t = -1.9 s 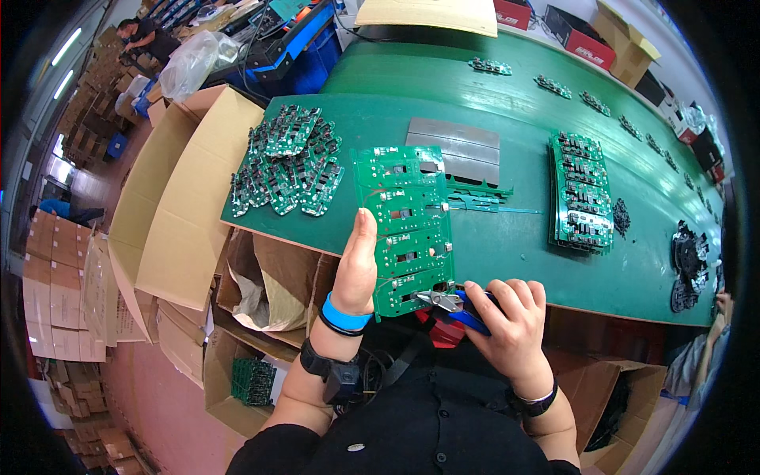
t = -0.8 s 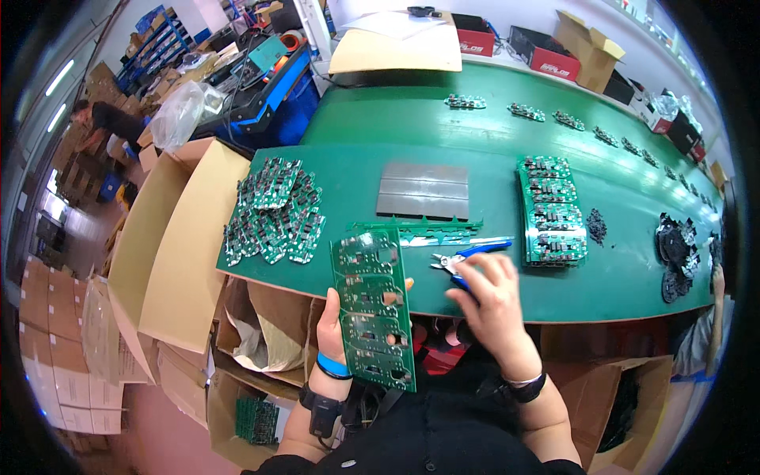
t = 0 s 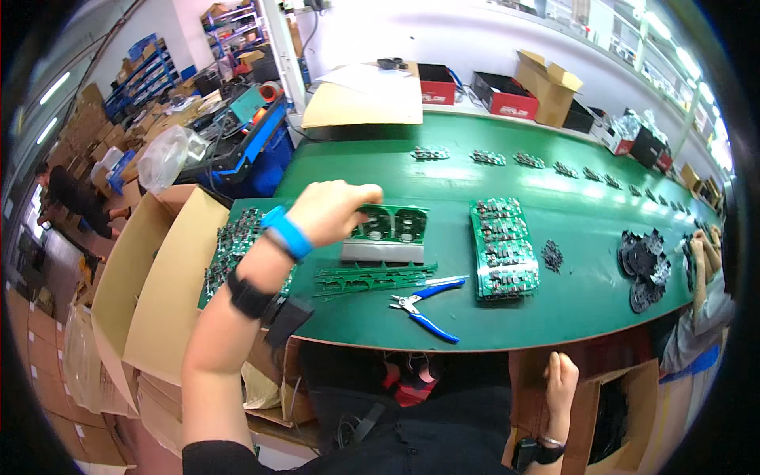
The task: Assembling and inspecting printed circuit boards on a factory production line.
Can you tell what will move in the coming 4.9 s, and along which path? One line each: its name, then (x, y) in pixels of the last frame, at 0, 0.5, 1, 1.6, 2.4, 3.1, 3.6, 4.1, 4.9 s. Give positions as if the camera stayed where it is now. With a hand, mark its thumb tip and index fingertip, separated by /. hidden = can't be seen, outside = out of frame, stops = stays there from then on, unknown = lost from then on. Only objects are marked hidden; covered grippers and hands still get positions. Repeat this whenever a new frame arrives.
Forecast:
green circuit board panel: (380, 226) (393, 212) (390, 214) (379, 219) (353, 215) (375, 238) (378, 218) (385, 212) hidden
left hand: (365, 220)/(371, 203) (394, 206)/(404, 189) (399, 205)/(399, 187) (385, 199)/(385, 198) (350, 185)/(351, 192) (358, 196)/(374, 202) (369, 201)/(371, 198) (382, 196)/(378, 182) (373, 184)/(363, 170)
right hand: (554, 353)/(551, 372) (532, 370)/(539, 384) (397, 284)/(400, 264) (427, 246)/(435, 246) (466, 315)/(473, 311) (414, 233)/(416, 226) (403, 209)/(408, 201) (405, 196)/(411, 189) (404, 185)/(411, 178)

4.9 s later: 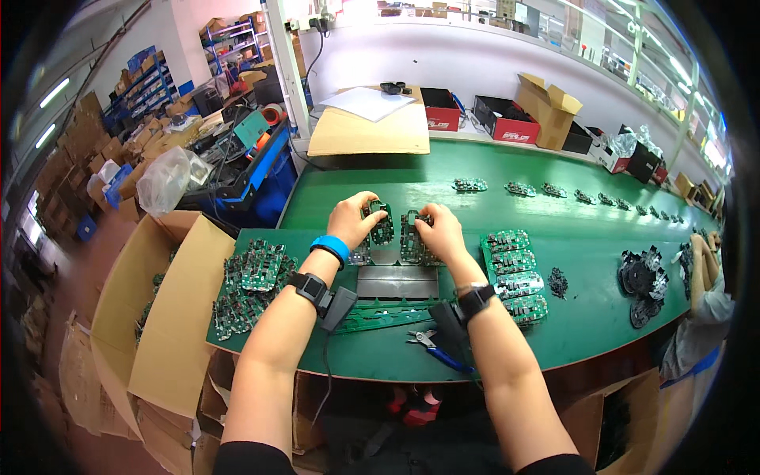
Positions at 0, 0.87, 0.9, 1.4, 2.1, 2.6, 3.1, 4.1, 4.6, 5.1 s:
small green circuit board: (360, 247) (361, 222) (365, 219) (421, 197) (397, 183) stops
small green circuit board: (380, 223) (364, 195) (368, 192) (414, 185) (405, 201) (395, 220) (320, 192) (331, 188) (345, 190) (345, 190)
pair of small green circuit boards: (416, 239) (414, 300) (414, 312) (416, 360) (420, 339) (457, 294) (442, 314) (435, 319) (418, 287) (256, 260)
left hand: (386, 217)/(376, 202) (351, 185)/(341, 188) (356, 183)/(346, 185) (407, 180)/(390, 183) (354, 156)/(353, 164) (379, 223)/(388, 204) (312, 180)/(293, 180) (320, 163)/(316, 179) (421, 310)/(421, 275) (254, 255)/(249, 242)
right hand: (417, 218)/(424, 210) (416, 304)/(416, 291) (413, 317)/(413, 304) (418, 369)/(410, 358) (418, 350)/(415, 339) (437, 295)/(443, 286) (421, 324)/(423, 317) (415, 330)/(417, 323) (431, 299)/(441, 259) (424, 303)/(422, 272)

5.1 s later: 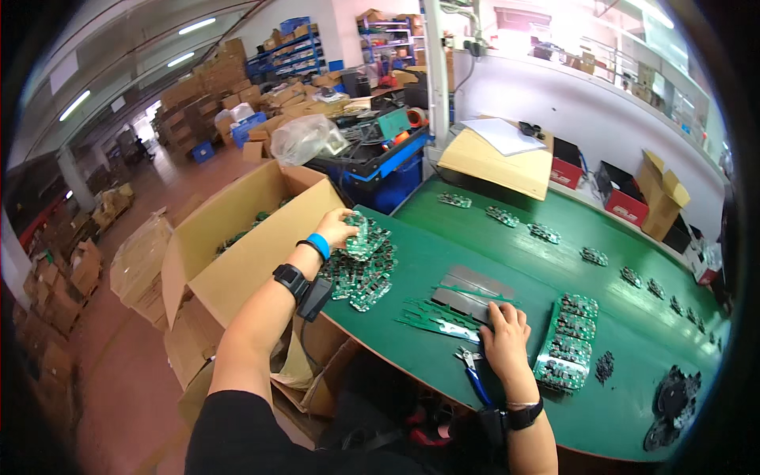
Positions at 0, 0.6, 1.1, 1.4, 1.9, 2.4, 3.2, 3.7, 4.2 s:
blue-handled cutting pliers: (470, 362) (470, 362) (470, 362) (470, 362) (470, 362) (480, 371) (450, 368) stops
green circuit board panel: (569, 342) (569, 342) (569, 342) (565, 327) (416, 357) (395, 367) (410, 380) stops
thin green panel edge strip: (475, 293) (452, 318) hidden hidden hidden hidden hidden hidden hidden
left hand: (358, 229)/(357, 217) (404, 287)/(406, 274) (424, 345)/(425, 335) (426, 348)/(427, 336) (405, 346)/(422, 333) (373, 346)/(404, 347) (392, 368)/(417, 354) stops
right hand: (484, 331)/(495, 302) (484, 316)/(481, 315) (531, 347)/(572, 316) (538, 353)/(580, 317) (456, 397)/(456, 363) (479, 390)/(501, 367) (457, 394)/(469, 353) stops

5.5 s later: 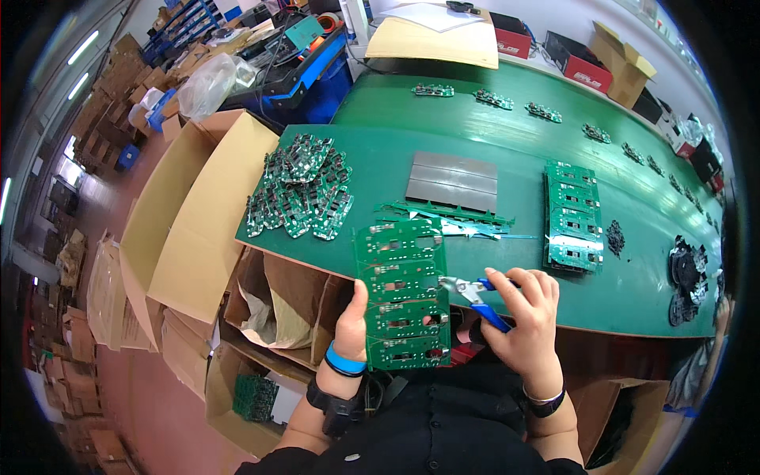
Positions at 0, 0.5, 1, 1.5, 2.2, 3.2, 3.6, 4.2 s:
blue-handled cutting pliers: (477, 296) (451, 299) (450, 298) (469, 293) (475, 285) (440, 314) (474, 289) (460, 288)
green circuit board panel: (404, 294) (412, 292) (412, 291) (400, 292) (392, 292) (399, 277) (391, 291) (385, 298)
left hand: (353, 278)/(406, 268) (375, 284)/(405, 262) (379, 283)/(401, 260) (360, 277)/(399, 262) (341, 272)/(396, 255) (357, 262)/(399, 246) (339, 266)/(395, 256) (344, 272)/(392, 253)
right hand: (490, 318)/(492, 273) (469, 322)/(467, 276) (470, 319)/(466, 274) (481, 313)/(484, 275) (487, 306)/(492, 265) (462, 327)/(456, 291) (488, 311)/(491, 272) (475, 306)/(480, 264)

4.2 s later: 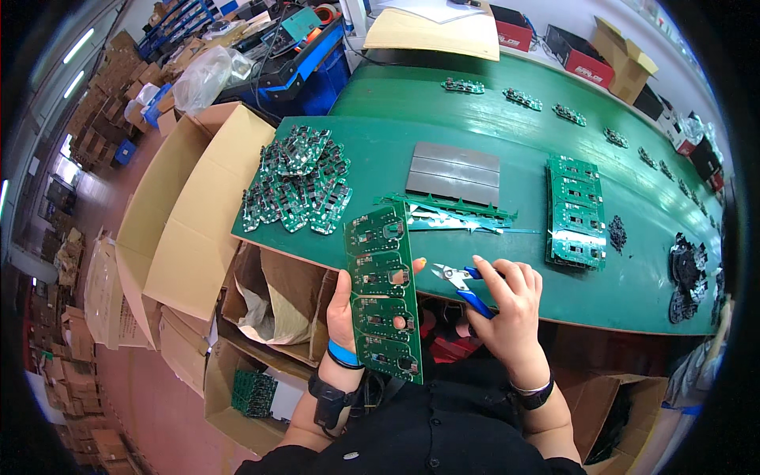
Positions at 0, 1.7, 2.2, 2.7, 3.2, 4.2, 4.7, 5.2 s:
blue-handled cutting pliers: (462, 283) (498, 354) (464, 333) (447, 331) (446, 328) (460, 271) (482, 257) (482, 257)
green circuit board panel: (385, 292) (405, 308) (406, 270) (400, 263) (398, 261) (385, 282) (426, 303) (456, 142)
left hand: (343, 265)/(393, 246) (336, 245)/(387, 233) (359, 250)/(414, 243) (356, 242)/(404, 229) (353, 240)/(405, 227) (345, 259)/(393, 242) (374, 265)/(432, 267) (446, 139)/(449, 122)
right hand: (476, 301)/(482, 258) (481, 395)/(421, 374) (479, 351)/(472, 306) (466, 350)/(459, 305) (469, 342)/(460, 304) (472, 290)/(481, 249) (471, 286)/(473, 280) (593, 354)/(595, 373)

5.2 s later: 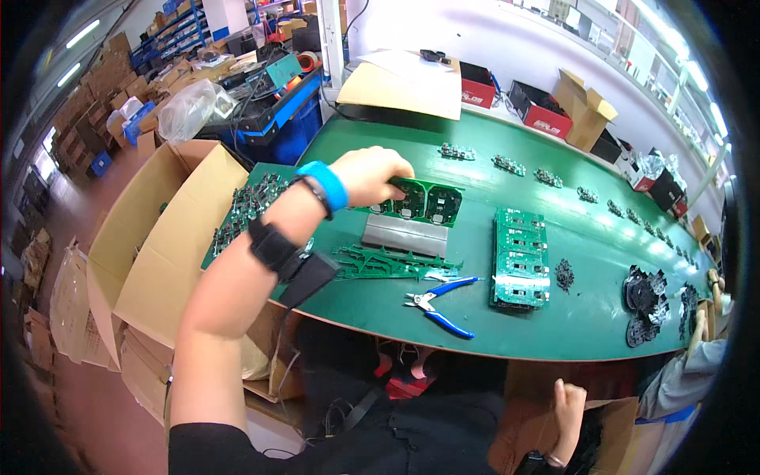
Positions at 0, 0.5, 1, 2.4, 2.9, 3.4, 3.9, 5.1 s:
green circuit board panel: (411, 202) (420, 204) (414, 201) (427, 208) (418, 194) (380, 189) (393, 222) (412, 206)
left hand: (402, 199)/(407, 183) (415, 202)/(419, 187) (408, 195)/(412, 178) (428, 203)/(430, 187) (431, 191)/(419, 177) (388, 163)/(382, 173) (408, 195)/(407, 203) (401, 179)/(394, 181)
right hand: (551, 387)/(555, 404) (538, 390)/(533, 387) (431, 392)/(419, 387) (467, 332)/(471, 327) (456, 290)/(458, 280) (456, 238)/(448, 226) (449, 256)/(434, 234) (438, 190)/(442, 186)

